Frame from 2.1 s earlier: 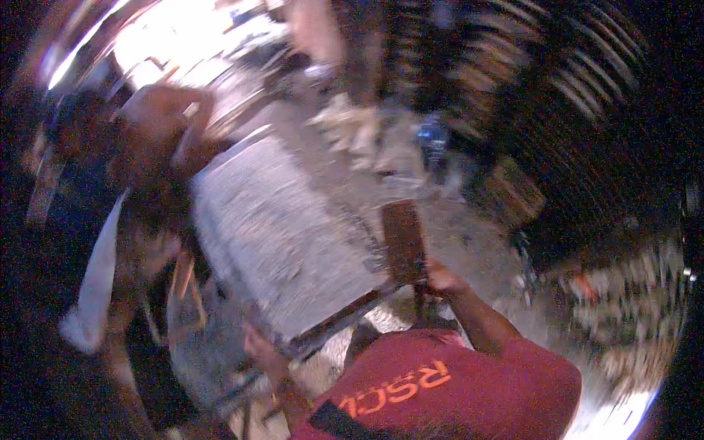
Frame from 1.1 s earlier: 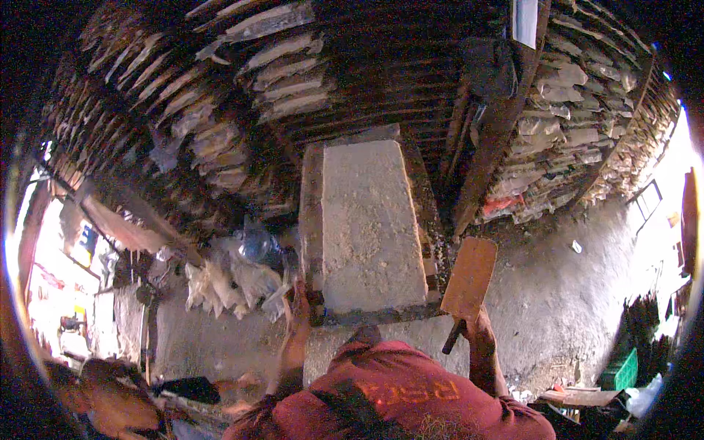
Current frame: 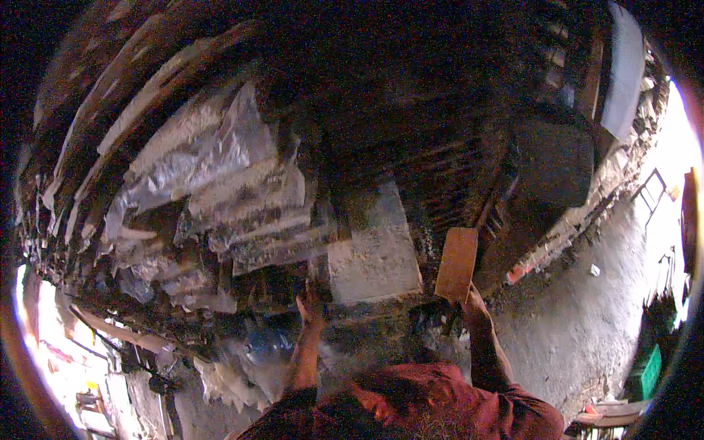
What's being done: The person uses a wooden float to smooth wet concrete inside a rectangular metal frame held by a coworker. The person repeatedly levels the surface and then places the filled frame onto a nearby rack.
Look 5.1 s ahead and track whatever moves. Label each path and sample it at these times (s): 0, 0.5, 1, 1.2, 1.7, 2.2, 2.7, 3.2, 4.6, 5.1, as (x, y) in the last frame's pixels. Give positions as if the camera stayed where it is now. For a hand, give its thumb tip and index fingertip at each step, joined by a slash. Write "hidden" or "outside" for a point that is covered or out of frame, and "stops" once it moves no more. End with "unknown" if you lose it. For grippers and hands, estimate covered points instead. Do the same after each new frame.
wooden float: (456, 264) (388, 239) (372, 248) (402, 231) (417, 318) (398, 344) (393, 396) outside hidden hidden
plastic-lined tray with slab: (371, 242) (323, 233) (294, 260) (344, 223) stops
left hand: (305, 284)/(313, 287) (261, 270)/(267, 273) (246, 267)/(250, 269) (265, 285)/(269, 284) (376, 416)/(374, 418) outside outside unknown
right hand: (463, 286)/(460, 279) (394, 264)/(389, 260) (378, 264)/(370, 263) (393, 253)/(385, 251) (427, 327)/(423, 332) (406, 339)/(408, 341) (452, 372)/(453, 368) outside/(389, 439) unknown

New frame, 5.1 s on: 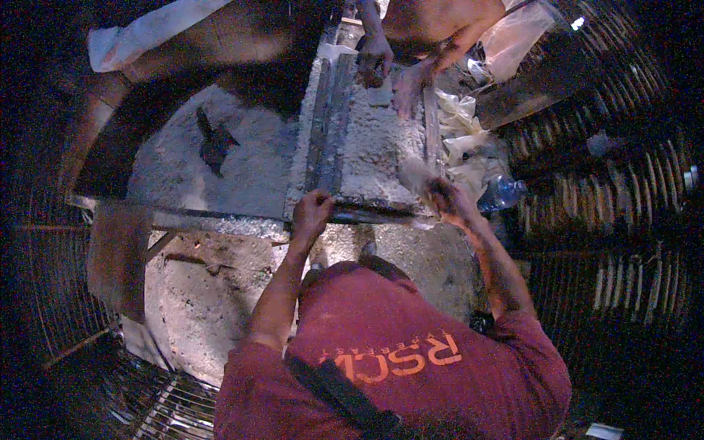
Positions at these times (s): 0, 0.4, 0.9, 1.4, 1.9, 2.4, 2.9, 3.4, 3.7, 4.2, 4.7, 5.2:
wooden float: (419, 180) (425, 173) (427, 135) (413, 113) (408, 91) (404, 133) (391, 164) (358, 170) (356, 189) (406, 182) (364, 161) (433, 189)
left hand: (333, 200)/(328, 201) (325, 202)/(318, 201) (323, 205)/(319, 205) (320, 209)/(315, 208) (323, 207)/(318, 207) (328, 203)/(324, 203) stops
right hand: (433, 199)/(429, 196) (431, 172)/(430, 164) (429, 139)/(430, 137) (419, 116)/(422, 109) (416, 104)/(419, 97) (416, 142)/(417, 133) (409, 176)/(409, 168) (374, 191)/(376, 176) (367, 202)/(370, 190) (411, 202)/(413, 194) (376, 173)/(375, 159) (436, 195)/(434, 192)

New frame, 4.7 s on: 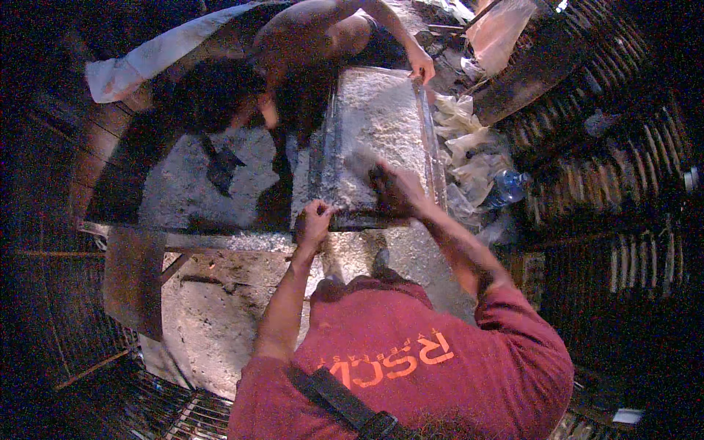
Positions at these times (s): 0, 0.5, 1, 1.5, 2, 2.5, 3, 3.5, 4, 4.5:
wooden float: (367, 168) (437, 191) (410, 200) (401, 219) (350, 193) (399, 204) (441, 174) (395, 174) (365, 171) (374, 143)
left hand: (333, 207)/(326, 209) (338, 207)/(330, 208) (334, 209)/(316, 199) (334, 209)/(308, 193) (333, 209)/(304, 190) (341, 208)/(308, 182) (341, 208)/(313, 177) (341, 209)/(314, 179) (342, 208)/(312, 181) (339, 207)/(308, 182)
right hand: (379, 179)/(377, 165) (440, 196)/(439, 194) (406, 213)/(411, 200) (415, 229)/(415, 219) (367, 211)/(366, 198) (415, 218)/(417, 213) (443, 187)/(448, 176) (391, 184)/(401, 175) (355, 184)/(367, 161) (370, 148)/(377, 145)

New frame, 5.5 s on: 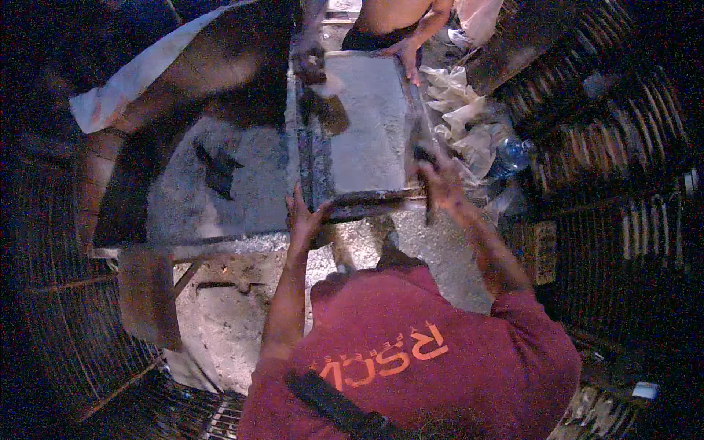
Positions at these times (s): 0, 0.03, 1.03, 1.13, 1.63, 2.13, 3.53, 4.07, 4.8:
wooden float: (419, 151) (413, 163) (394, 151) (402, 122) (408, 123) (489, 123) (479, 162) (445, 162) (506, 215)
plastic-lined tray with slab: (363, 130) (363, 130) (363, 130) (363, 130) (363, 130) (363, 130) (370, 122) (363, 123) (470, 130)
left hand: (329, 205)/(295, 184) (330, 204)/(295, 183) (326, 203)/(292, 190) (325, 202)/(290, 189) (325, 204)/(291, 192) (297, 202)/(278, 195) (307, 175)/(305, 181) (293, 156)/(299, 179) (373, 129)/(372, 137)
right hand: (417, 168)/(412, 157) (416, 172)/(412, 161) (400, 154)/(403, 145) (402, 131)/(407, 121) (407, 133)/(408, 126) (473, 160)/(468, 146) (456, 173)/(445, 180) (441, 196)/(438, 192) (481, 248)/(488, 240)

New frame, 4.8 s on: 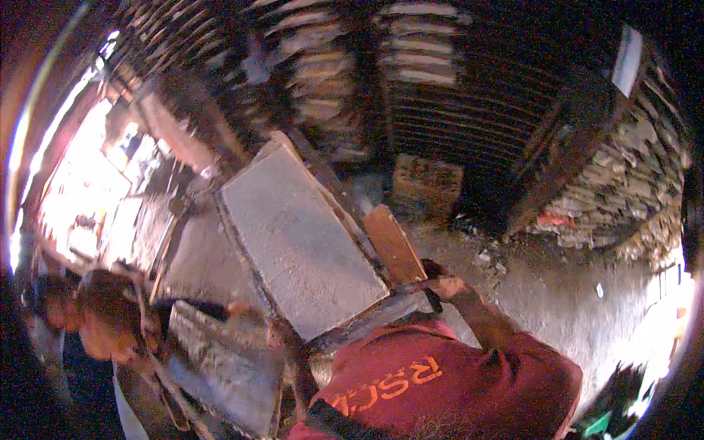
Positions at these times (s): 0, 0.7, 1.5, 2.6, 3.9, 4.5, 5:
wooden float: (394, 246) (413, 262) (484, 216) (433, 144) (380, 248) (341, 308) (266, 327)
plastic-lined tray with slab: (303, 242) (378, 184) (440, 169) (370, 142) hidden hidden hidden
left hand: (272, 325)/(279, 325) (331, 198)/(319, 185) (368, 170)/(381, 173) (332, 114)/(333, 117) (357, 379)/(364, 385) outside/(256, 439) outside
right hand: (414, 287)/(410, 271) (395, 295)/(396, 294) (478, 238)/(478, 237) (416, 160)/(418, 153) (384, 237)/(391, 248) (339, 306)/(347, 304) (259, 329)/(260, 322)

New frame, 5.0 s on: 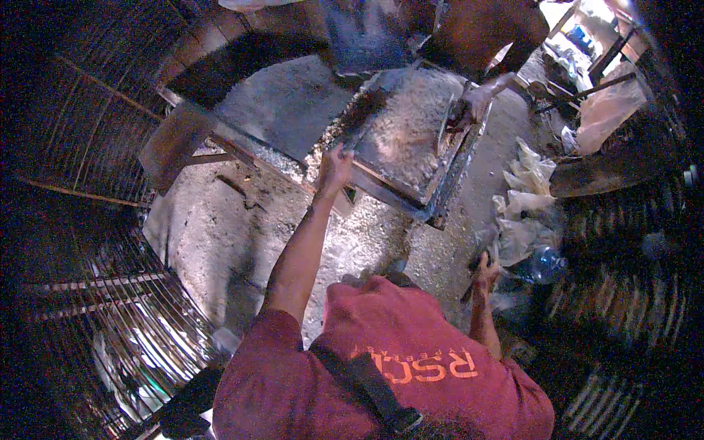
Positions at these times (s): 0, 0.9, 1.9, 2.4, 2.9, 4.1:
wooden float: (482, 258) (385, 151) (419, 184) (443, 148) (452, 123) (426, 180)
left hand: (349, 155)/(339, 146) (352, 163)/(351, 163) (351, 166)/(350, 167) (345, 163)/(342, 163) (337, 167)/(336, 167) (345, 165)/(343, 164)
right hand: (483, 253)/(486, 252) (386, 165)/(393, 161) (423, 206)/(430, 198) (446, 172)/(452, 171) (460, 144)/(466, 139) (428, 198)/(435, 183)

